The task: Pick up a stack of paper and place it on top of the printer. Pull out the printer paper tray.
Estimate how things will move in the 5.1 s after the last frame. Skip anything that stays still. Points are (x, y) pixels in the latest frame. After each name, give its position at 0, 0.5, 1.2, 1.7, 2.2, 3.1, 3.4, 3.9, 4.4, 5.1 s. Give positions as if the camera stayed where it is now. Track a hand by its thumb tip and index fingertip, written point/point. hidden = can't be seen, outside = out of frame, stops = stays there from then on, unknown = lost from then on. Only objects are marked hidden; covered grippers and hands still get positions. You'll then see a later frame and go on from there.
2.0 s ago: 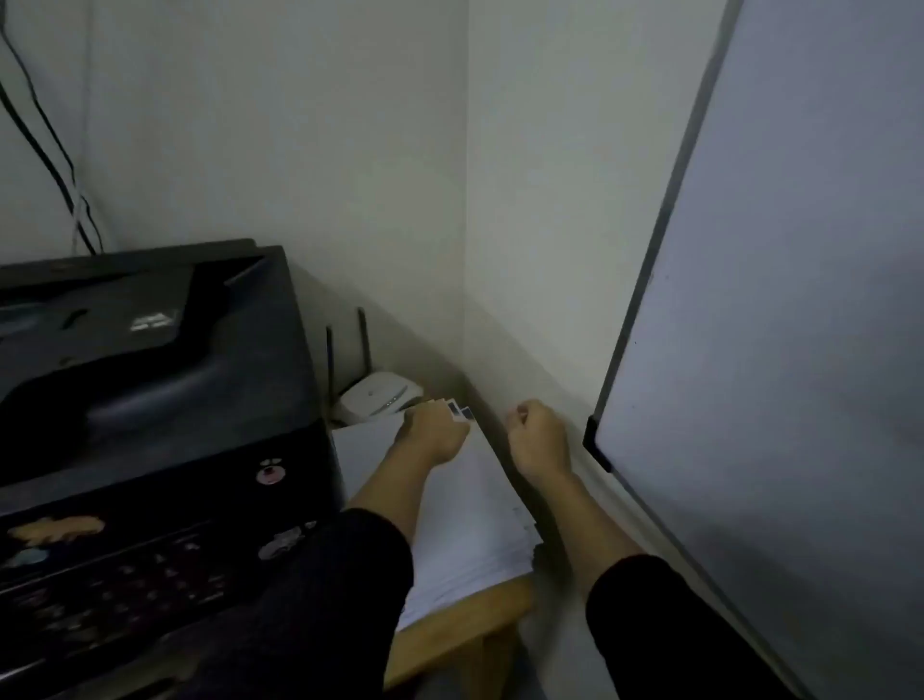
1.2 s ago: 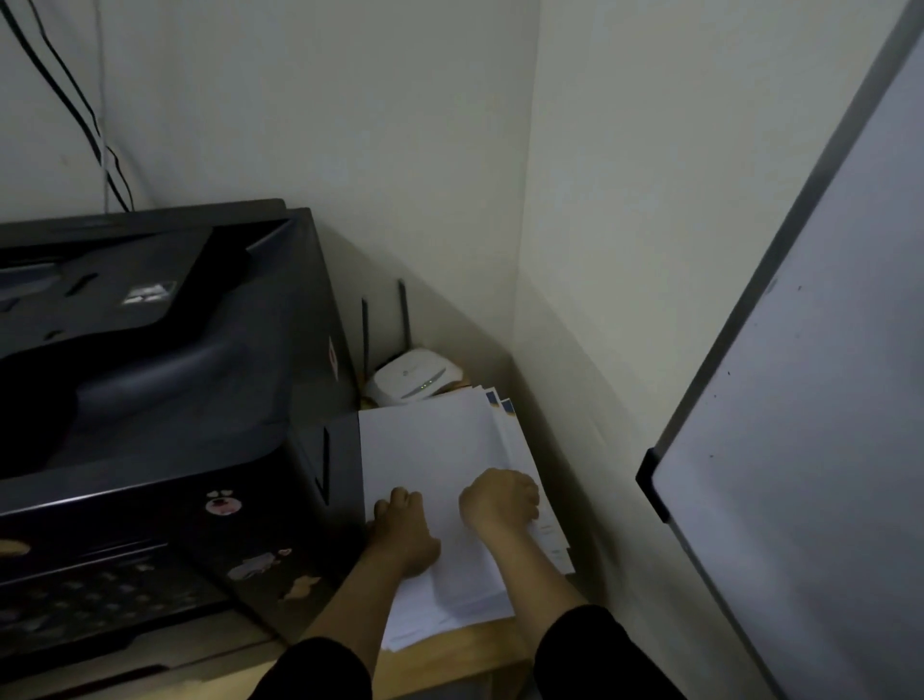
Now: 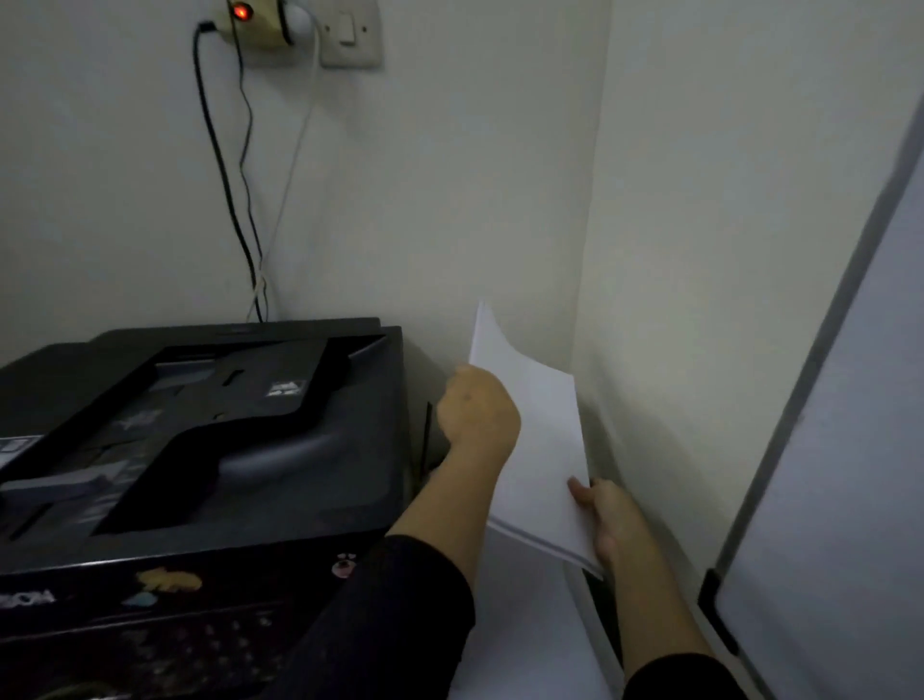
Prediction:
stack of white paper: (531, 455) (307, 368) outside outside outside outside outside outside stops
left hand: (481, 394)/(458, 378) (219, 323)/(228, 332) outside outside outside outside outside outside outside outside
right hand: (561, 484)/(567, 487) (389, 349)/(391, 359) (88, 301)/(91, 281) (78, 290)/(110, 285) (92, 301)/(122, 291) (83, 313)/(93, 294) (63, 360)/(81, 364) (43, 422)/(55, 412) outside/(31, 352) outside

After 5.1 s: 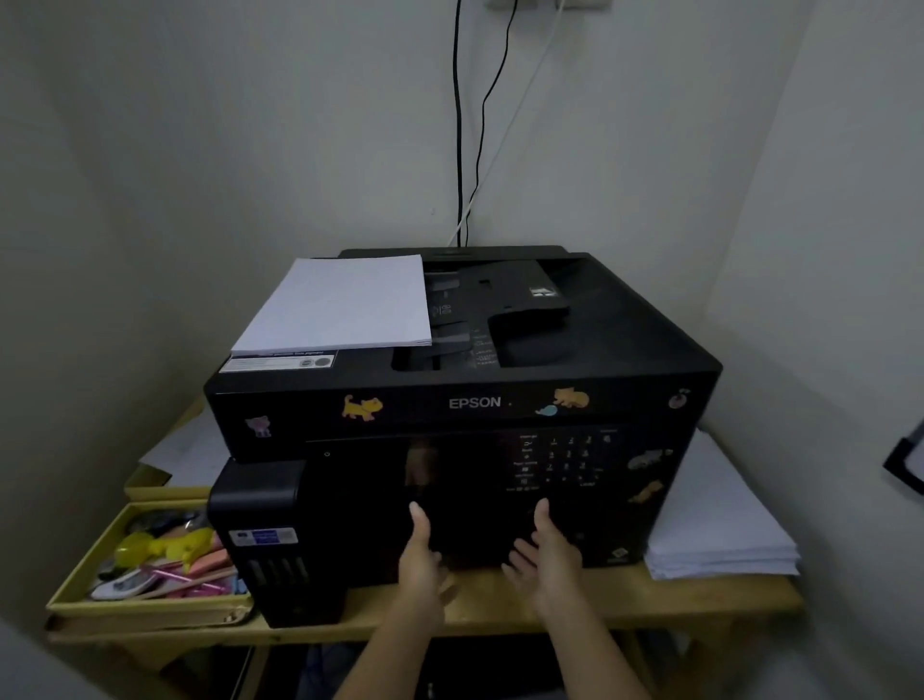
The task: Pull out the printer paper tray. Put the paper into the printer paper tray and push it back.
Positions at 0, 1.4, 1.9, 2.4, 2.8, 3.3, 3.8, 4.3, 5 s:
black printer paper tray: (476, 551) (481, 567) (476, 565) (474, 588) (478, 622) (477, 619) (458, 609) stops
left hand: (421, 500)/(428, 540) (458, 546)/(358, 585) (462, 556)/(408, 540) (465, 646)/(411, 625) outside outside (430, 560)/(372, 526) (337, 294)/(307, 282) (326, 299)/(298, 297)
right hand: (531, 502)/(521, 531) (532, 542)/(619, 579) (494, 540)/(523, 541) (519, 647)/(544, 634) outside outside (493, 544)/(503, 513) (428, 286)/(430, 291) (407, 273)/(418, 275)

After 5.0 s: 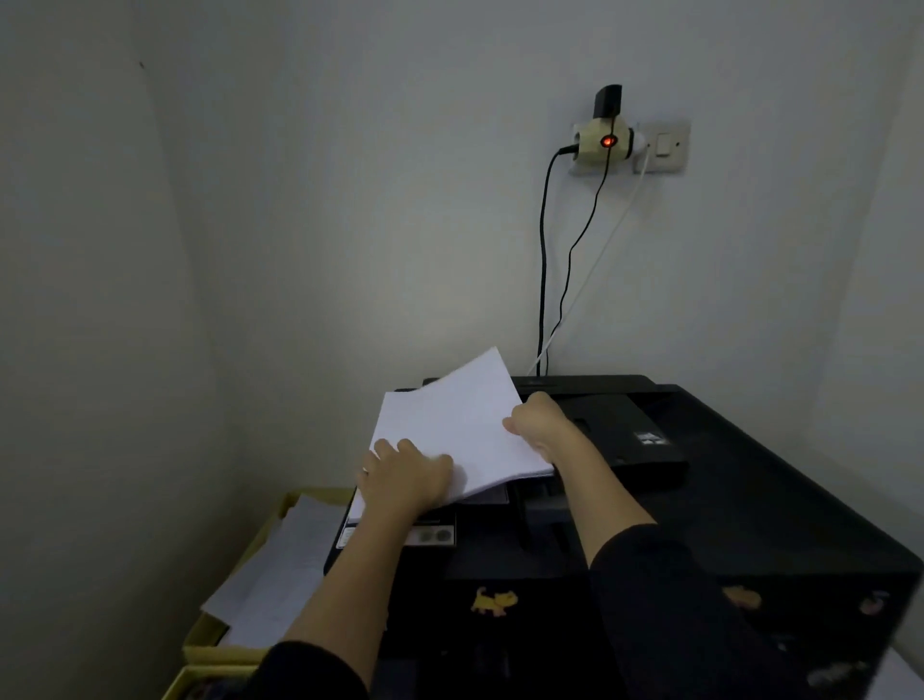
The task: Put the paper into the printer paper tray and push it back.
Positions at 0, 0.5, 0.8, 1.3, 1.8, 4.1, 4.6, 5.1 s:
stack of white paper: (450, 430) (459, 371) (462, 336) (458, 343) (518, 384) outside outside outside
left hand: (436, 454)/(402, 446) (403, 379)/(386, 381) (401, 371)/(389, 361) (398, 399)/(396, 396) (425, 427)/(414, 408) outside outside outside
right hand: (514, 423)/(520, 420) (528, 371)/(525, 357) (526, 377)/(528, 354) (518, 395)/(535, 368) (613, 429)/(600, 419) outside outside outside

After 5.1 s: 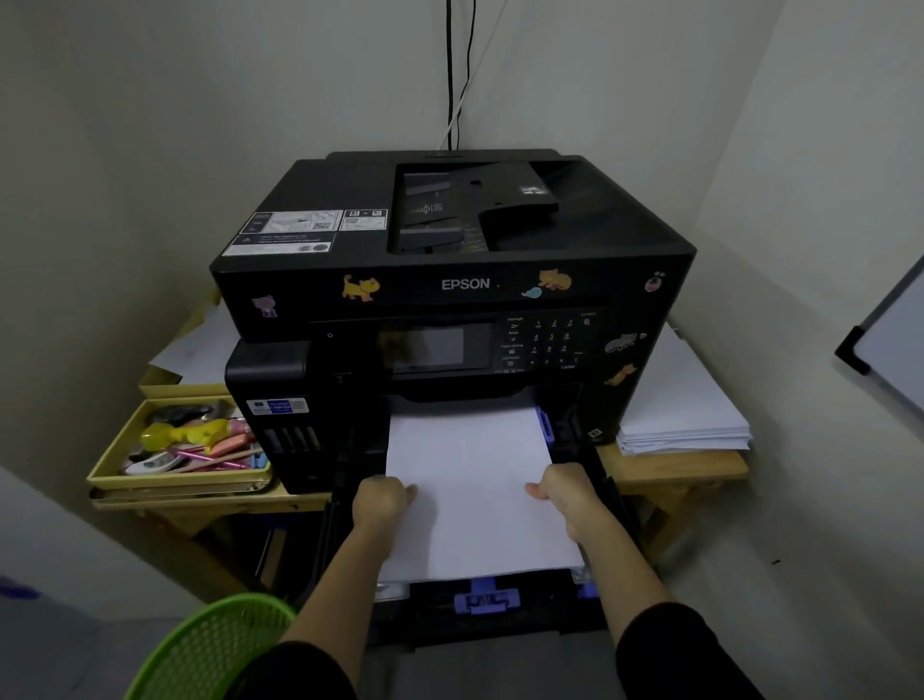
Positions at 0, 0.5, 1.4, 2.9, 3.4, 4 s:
stack of white paper: (472, 488) (471, 492) (471, 498) (468, 486) (464, 429) (461, 428)
black printer paper tray: (476, 537) (476, 537) (476, 537) (470, 517) (468, 455) (468, 451)
left hand: (410, 491)/(396, 496) (407, 491)/(396, 498) (446, 576)/(402, 476) (442, 591)/(459, 514) (438, 486)/(439, 429) (407, 422)/(377, 501)
right hand: (543, 489)/(545, 488) (533, 488)/(544, 485) (515, 556)/(531, 460) (525, 581)/(494, 508) (506, 482)/(498, 420) (535, 422)/(584, 488)

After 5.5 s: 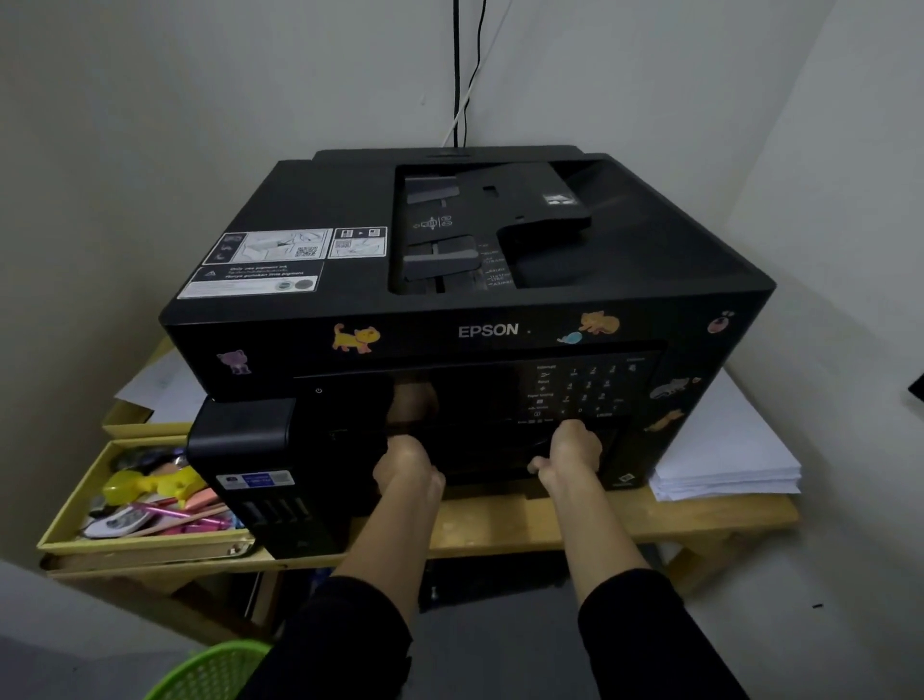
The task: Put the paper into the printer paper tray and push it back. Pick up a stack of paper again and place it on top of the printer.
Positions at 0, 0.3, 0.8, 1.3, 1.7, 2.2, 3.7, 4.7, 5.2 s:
stack of white paper: (726, 437) (726, 437) (726, 437) (726, 437) (695, 397) (690, 399) (792, 253) outside (311, 21)
left hand: (404, 437)/(404, 448) (423, 436)/(385, 486) (629, 457)/(620, 475) (733, 427)/(708, 428) (688, 444)/(661, 433) (689, 447)/(661, 432) (760, 198)/(741, 166) (265, 51)/outside outside/(208, 9)
right hand: (565, 427)/(549, 426) (557, 420)/(556, 431) (697, 469)/(697, 474) (766, 412)/(770, 419) (738, 413)/(745, 423) (724, 414)/(742, 409) (775, 302)/(760, 304) (437, 98)/(427, 77) (385, 42)/(404, 37)

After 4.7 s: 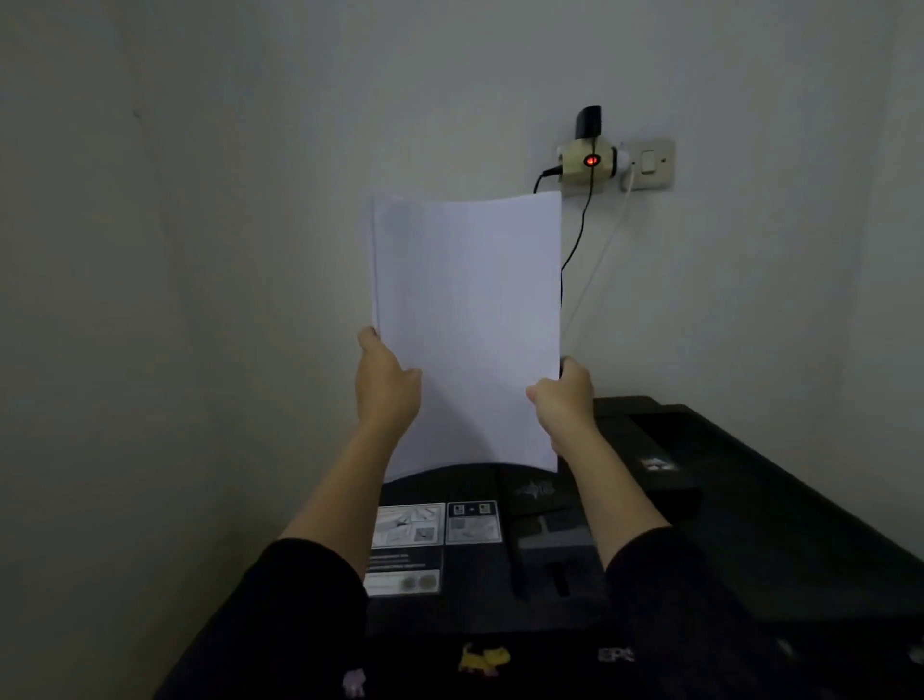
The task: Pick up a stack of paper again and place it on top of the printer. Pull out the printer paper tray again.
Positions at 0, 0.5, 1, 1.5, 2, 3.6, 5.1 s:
stack of white paper: (468, 335) (454, 356) (457, 360) (445, 354) (447, 353) (428, 473) (430, 474)
left hand: (410, 371)/(376, 333) (386, 342)/(375, 347) (386, 352)/(385, 378) (389, 384)/(377, 380) (393, 403)/(376, 408) (358, 490)/(352, 488) outside
right hand: (542, 393)/(531, 376) (502, 360)/(514, 351) (494, 371)/(508, 367) (486, 387)/(502, 367) (489, 403)/(502, 386) (486, 485)/(502, 474) outside

